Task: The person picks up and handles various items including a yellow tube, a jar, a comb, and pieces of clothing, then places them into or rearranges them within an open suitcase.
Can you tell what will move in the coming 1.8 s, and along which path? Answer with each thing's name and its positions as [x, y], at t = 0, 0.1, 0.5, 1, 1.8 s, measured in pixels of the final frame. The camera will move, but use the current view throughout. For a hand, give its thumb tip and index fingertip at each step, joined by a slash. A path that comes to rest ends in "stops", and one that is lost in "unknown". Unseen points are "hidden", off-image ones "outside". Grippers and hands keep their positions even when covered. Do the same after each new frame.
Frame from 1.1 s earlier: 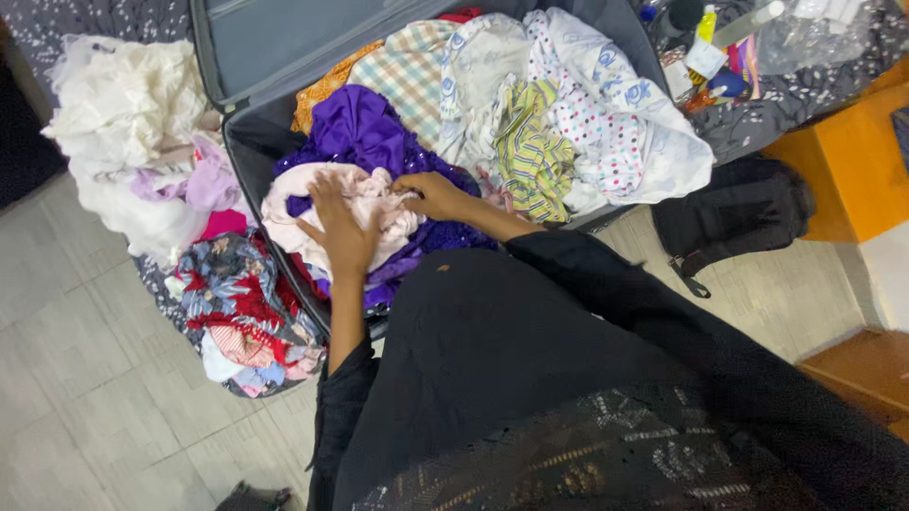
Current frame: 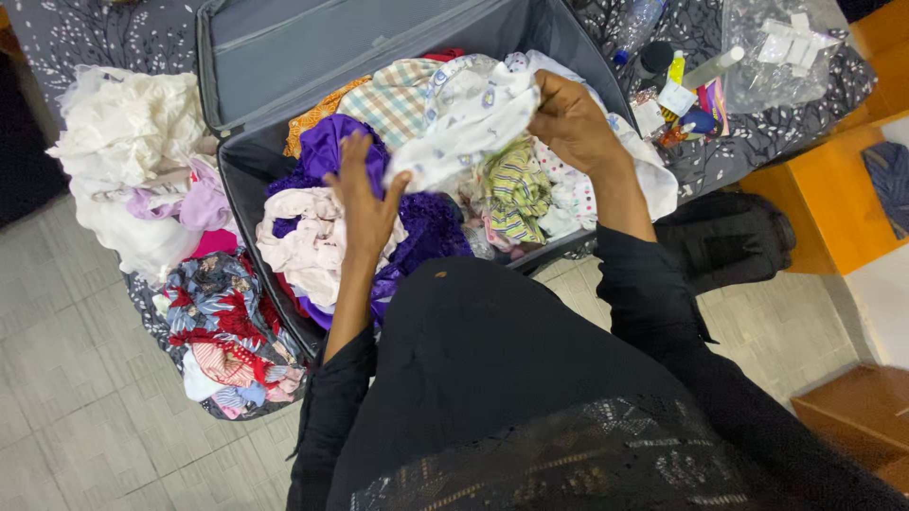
small white garment with blue-gray print: [469, 131] [480, 126] [508, 122] [492, 189] [422, 234]
left hand: [409, 172]/[362, 140] [431, 155]/[386, 112] [458, 145]/[459, 156] [452, 173]/[436, 176] [332, 292]/[308, 280]
right hand: [526, 124]/[521, 102] [534, 114]/[527, 82] [581, 63]/[584, 46] [492, 170]/[489, 161] [485, 149]/[480, 135]

